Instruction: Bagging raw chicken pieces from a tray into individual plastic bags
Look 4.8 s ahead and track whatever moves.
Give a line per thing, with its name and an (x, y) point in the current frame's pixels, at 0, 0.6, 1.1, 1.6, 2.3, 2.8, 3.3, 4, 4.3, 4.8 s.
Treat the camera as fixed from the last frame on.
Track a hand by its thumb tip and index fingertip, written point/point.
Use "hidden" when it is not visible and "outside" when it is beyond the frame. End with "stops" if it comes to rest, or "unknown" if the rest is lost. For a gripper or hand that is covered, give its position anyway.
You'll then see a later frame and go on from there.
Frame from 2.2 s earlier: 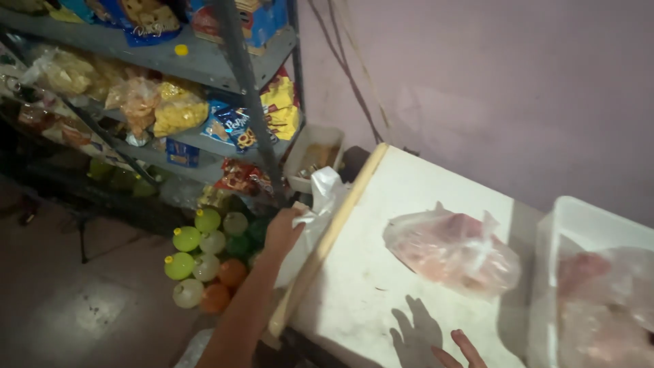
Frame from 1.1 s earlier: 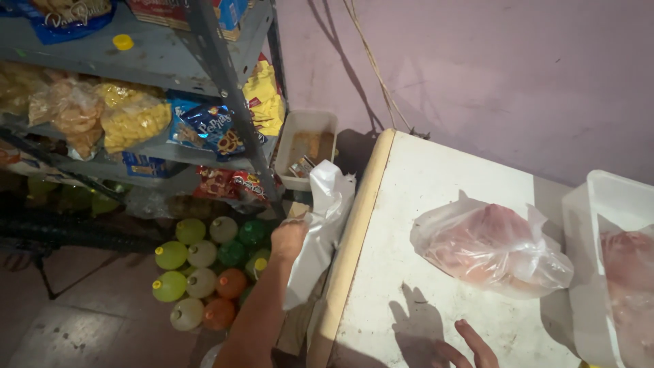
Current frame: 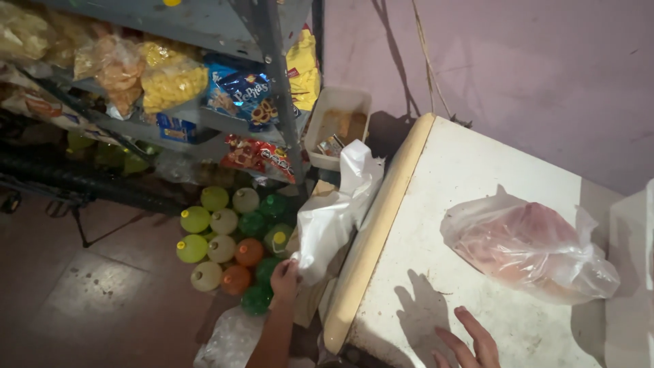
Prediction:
clear plastic bag: hidden hidden (342, 206) (343, 196) (393, 174) (489, 103) (612, 129) outside outside outside
stack of whitish plastic bags: (332, 215) (337, 209) (332, 222) (322, 226) (326, 232) (325, 235) (327, 226) (326, 246) stops
left hand: (294, 259)/(294, 260) (314, 242)/(315, 247) (316, 239)/(318, 244) (316, 254)/(312, 254) (330, 245)/(330, 222) (332, 245)/(326, 224) (334, 240)/(329, 226) (450, 219)/(450, 198) (508, 254)/(508, 247) (632, 331)/(630, 326)
right hand: (446, 351)/(439, 328) (325, 269)/(332, 246) (330, 246)/(330, 243) (361, 194)/(361, 200) (473, 161)/(467, 164) outside outside outside outside outside

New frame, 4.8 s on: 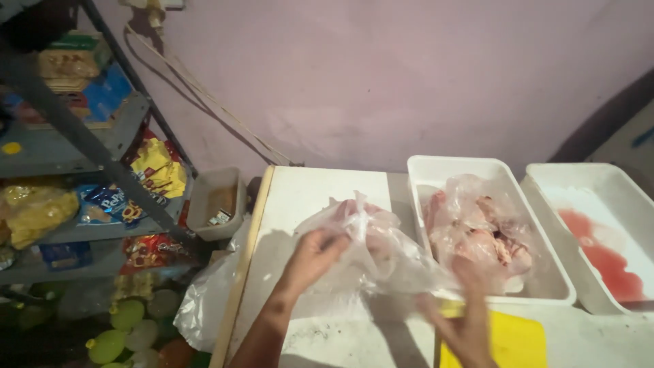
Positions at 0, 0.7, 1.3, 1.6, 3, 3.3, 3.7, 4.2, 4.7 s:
clear plastic bag: (383, 266) (384, 309) (381, 305) (382, 303) (386, 314) (388, 306) (388, 311) (385, 286) (413, 310)
left hand: (347, 242)/(354, 241) (352, 262)/(357, 276) (364, 286)/(363, 281) (372, 291)/(362, 280) (379, 285)/(381, 278) (362, 267)/(354, 265) (382, 283)/(374, 273) (337, 252)/(344, 253) (343, 291)/(345, 295)
right hand: (423, 303)/(455, 264) (409, 287)/(405, 285) (374, 293)/(373, 283) (392, 276)/(395, 291) (389, 286)/(399, 287) (421, 284)/(432, 277) (385, 297)/(394, 296) (437, 281)/(444, 276) (521, 278)/(520, 276)

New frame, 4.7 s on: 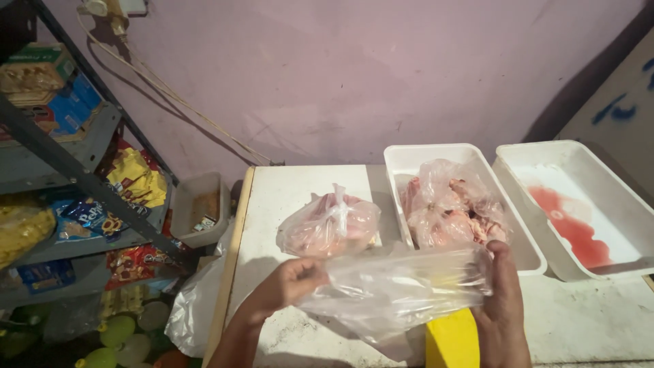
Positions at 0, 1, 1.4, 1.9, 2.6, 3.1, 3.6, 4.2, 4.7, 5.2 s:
clear plastic bag: (393, 291) (341, 291) (369, 289) (387, 300) (357, 312) (381, 320) (369, 310) (391, 306) (399, 308) (398, 310)
raw chicken piece: hidden hidden hidden hidden hidden hidden (491, 231) (491, 231) (480, 234) (477, 234)
left hand: (324, 279)/(327, 283) (297, 257)/(262, 237) (328, 279)/(330, 271) (343, 267)/(341, 257) (356, 312)/(331, 260) (353, 330)/(353, 325) (312, 282)/(317, 277) (319, 286)/(324, 274) (327, 286)/(331, 276) (327, 291)/(331, 280)
right hand: (492, 251)/(491, 250) (384, 358)/(392, 286) (386, 325)/(395, 286) (386, 317)/(375, 309) (395, 355)/(370, 323) (417, 359)/(400, 303) (422, 302)/(407, 282) (498, 257)/(479, 256) (480, 256)/(479, 263) (474, 252)/(467, 249)

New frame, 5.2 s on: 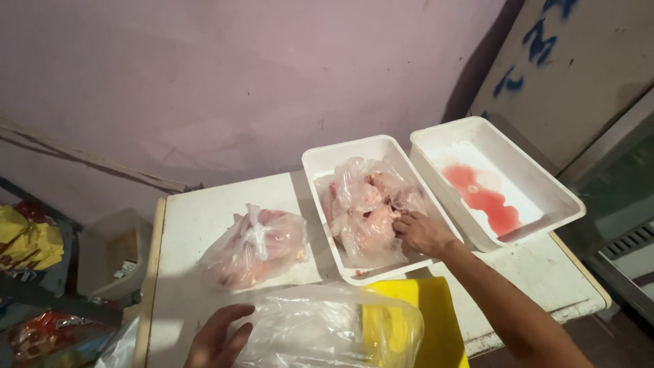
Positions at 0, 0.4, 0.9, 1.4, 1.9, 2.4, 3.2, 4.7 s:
clear plastic bag: (327, 327) (324, 327) (328, 335) (330, 337) (323, 353) (320, 344) (325, 326) (327, 328)
raw chicken piece: (405, 223) (403, 216) (409, 206) (354, 307) (307, 327) (289, 330) stops
raw chicken piece: hidden hidden hidden hidden hidden hidden (404, 218) (421, 243)
left hand: (248, 328)/(253, 313) (244, 336)/(249, 322) (255, 331)/(256, 314) (276, 316)/(275, 274) (276, 338)/(282, 284) (263, 333)/(260, 285) (261, 328)/(257, 283) (266, 328)/(268, 285)
right hand: (405, 240)/(399, 239) (404, 245)/(399, 237) (425, 196)/(425, 191) (371, 282)/(373, 283) (292, 319)/(300, 301) (388, 236)/(388, 229) (402, 205)/(398, 197) (446, 247)/(430, 234)

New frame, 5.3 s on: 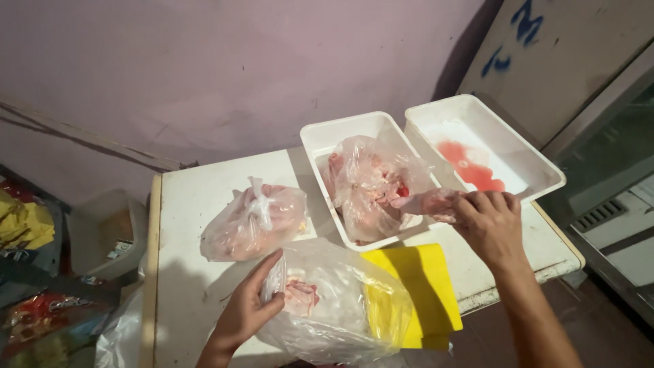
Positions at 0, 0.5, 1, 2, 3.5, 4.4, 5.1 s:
clear plastic bag: (335, 302) (330, 300) (316, 300) (326, 295) (319, 287) (324, 297) (324, 297)
raw chicken piece: (431, 204) (424, 209) (312, 291) (300, 273) stops
plump raw chicken drumstick: (370, 213) (370, 213) (370, 213) (370, 213) (377, 216) (415, 201) (447, 189)
left hand: (282, 295)/(279, 252) (279, 284)/(275, 242) (281, 285)/(277, 242) (260, 286)/(262, 248) (252, 287)/(247, 248) (258, 287)/(258, 249) (262, 287)/(261, 245)
right hand: (451, 215)/(455, 198) (445, 230)/(466, 215) (331, 299)/(325, 279) (405, 278)/(407, 278) (389, 234)/(375, 205) (431, 207)/(416, 194) (478, 199)/(464, 197)

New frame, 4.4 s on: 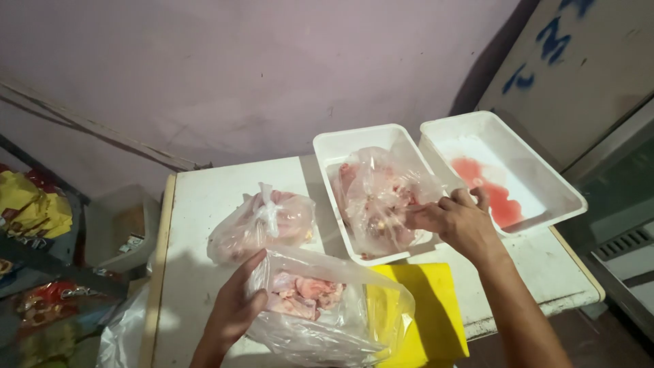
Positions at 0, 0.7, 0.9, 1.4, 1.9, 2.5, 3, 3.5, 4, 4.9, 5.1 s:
clear plastic bag: (327, 309) (327, 309) (326, 310) (318, 303) (300, 312) (297, 302) (305, 292) (302, 290) stops
plump raw chicken drumstick: (427, 217) (460, 207) (455, 211) (459, 215) (308, 297) (309, 298) (314, 302) stops
slim raw chicken drumstick: hidden hidden hidden hidden hidden hidden hidden hidden (386, 217) (401, 200) (403, 194)
left hand: (261, 293)/(264, 254) (265, 294)/(268, 251) (266, 294)/(271, 252) (263, 282)/(267, 239) (262, 286)/(264, 239) (257, 273)/(260, 230) (250, 282)/(254, 238) (246, 285)/(245, 246) (248, 284)/(249, 245) stops
right hand: (443, 224)/(428, 210) (493, 220)/(479, 217) (482, 216)/(477, 217) (477, 247)/(480, 215) (320, 319)/(305, 287) (316, 296)/(318, 281) (345, 254)/(357, 220) (380, 209)/(382, 213) (382, 224)/(382, 207) (405, 205)/(406, 198) (411, 199)/(412, 190)

